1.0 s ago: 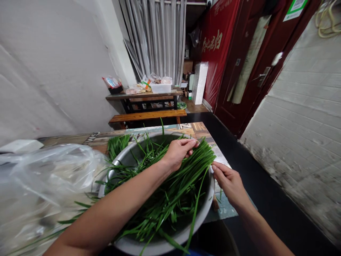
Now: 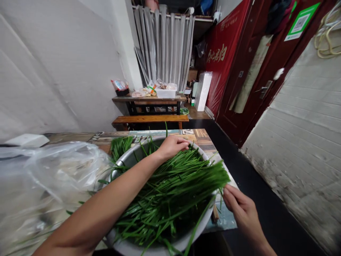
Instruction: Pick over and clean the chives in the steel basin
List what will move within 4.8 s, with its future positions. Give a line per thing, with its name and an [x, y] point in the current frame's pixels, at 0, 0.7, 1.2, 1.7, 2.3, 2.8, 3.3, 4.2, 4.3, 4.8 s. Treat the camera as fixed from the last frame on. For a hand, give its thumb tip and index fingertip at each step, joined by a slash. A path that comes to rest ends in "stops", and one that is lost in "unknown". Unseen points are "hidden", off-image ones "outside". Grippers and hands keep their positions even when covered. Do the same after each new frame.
bunch of green chives on a bamboo skewer: [194, 188] [195, 183] [192, 183] [191, 182] [194, 180] [218, 120] [215, 169] [196, 180] stops
left hand: [191, 147]/[193, 148] [199, 148]/[200, 148] [203, 154]/[204, 151] [202, 155]/[203, 151] [203, 153]/[206, 145] [175, 187]/[177, 186] [170, 151]/[172, 151] [191, 148]/[191, 151] [194, 148]/[195, 148] [208, 150]/[207, 149]
right hand: [222, 192]/[217, 187] [223, 187]/[218, 180] [219, 178]/[212, 171] [217, 177]/[211, 170] [221, 177]/[215, 171] [269, 107]/[265, 107] [255, 173]/[253, 185] [224, 177]/[219, 171] [225, 176]/[219, 171] [224, 175]/[217, 169]

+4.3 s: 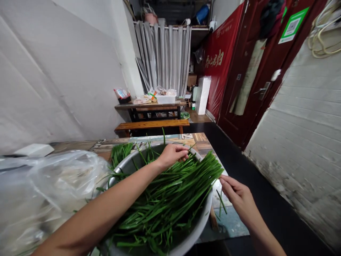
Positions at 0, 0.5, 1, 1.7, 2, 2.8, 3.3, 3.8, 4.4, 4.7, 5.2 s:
left hand: [189, 153]/[191, 153] [202, 155]/[202, 154] [205, 156]/[204, 153] [204, 156]/[203, 154] [193, 151]/[194, 152] [190, 158]/[192, 159] [206, 159]/[208, 156] [207, 158]/[208, 155] [209, 159]/[210, 156] stops
right hand: [220, 181]/[215, 176] [219, 180]/[213, 174] [219, 180]/[213, 175] [220, 180]/[213, 175] [221, 182]/[215, 177] [226, 189]/[220, 183] [223, 184]/[217, 178] stops

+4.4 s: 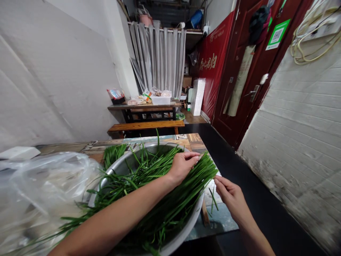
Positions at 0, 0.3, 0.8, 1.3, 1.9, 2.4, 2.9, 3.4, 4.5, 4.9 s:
bunch of green chives on a bamboo skewer: [188, 186] [187, 187] [188, 187] [188, 195] [196, 199] [195, 199] [196, 200] [189, 195] [187, 188] [185, 188]
left hand: [201, 159]/[202, 156] [202, 158]/[202, 155] [203, 159]/[202, 156] [190, 157]/[191, 154] [178, 188]/[183, 183] [170, 195]/[173, 191] [164, 167]/[168, 167] [166, 151]/[170, 146] [198, 158]/[200, 153] [197, 157]/[199, 153]
right hand: [215, 181]/[209, 178] [215, 182]/[210, 178] [216, 182]/[210, 178] [221, 196]/[218, 197] [229, 211]/[230, 220] [229, 211]/[228, 214] [228, 211]/[230, 219] [224, 198]/[220, 192] [216, 182]/[211, 179] [215, 182]/[210, 178]

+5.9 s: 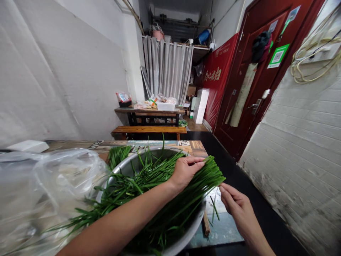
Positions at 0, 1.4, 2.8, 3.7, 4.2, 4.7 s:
bunch of green chives on a bamboo skewer: [190, 192] [193, 195] [190, 208] [176, 174] [182, 152] [201, 186]
left hand: [206, 164]/[206, 159] [209, 167]/[209, 164] [203, 182]/[187, 188] [172, 188]/[172, 192] [134, 201]/[141, 178] [145, 158]/[146, 159]

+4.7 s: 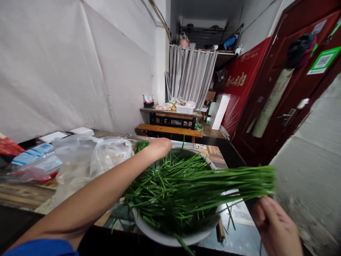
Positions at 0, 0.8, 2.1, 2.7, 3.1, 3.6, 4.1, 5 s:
bunch of green chives on a bamboo skewer: [221, 186] [213, 194] [215, 199] stops
left hand: [170, 152]/[171, 152] [195, 159]/[194, 153] [206, 160]/[206, 160] [207, 162]/[207, 163] [206, 158]/[208, 160] [198, 157]/[197, 159] [195, 159]/[194, 160] [207, 167]/[205, 167]
right hand: [263, 200]/[261, 210] [247, 211]/[247, 227] [251, 217]/[250, 231] [250, 217]/[249, 231] [250, 217]/[251, 233] [249, 220]/[249, 235] [249, 218]/[249, 236] [252, 217]/[252, 236]

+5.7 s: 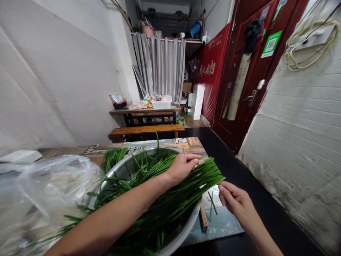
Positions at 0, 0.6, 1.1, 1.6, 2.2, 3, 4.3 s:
bunch of green chives on a bamboo skewer: [185, 189] [186, 189] [186, 189] [186, 189] [191, 194] [189, 193] [186, 188]
left hand: [199, 161]/[203, 158] [204, 160]/[207, 160] [205, 161]/[208, 161] [207, 164]/[209, 165] [178, 160]/[176, 163] [178, 157]/[179, 159] [206, 160]/[204, 159]
right hand: [219, 186]/[219, 197] [219, 186]/[223, 200] [219, 186]/[223, 201] [219, 185]/[222, 198] [226, 201]/[230, 219] [225, 200]/[230, 217] [219, 184]/[222, 197]

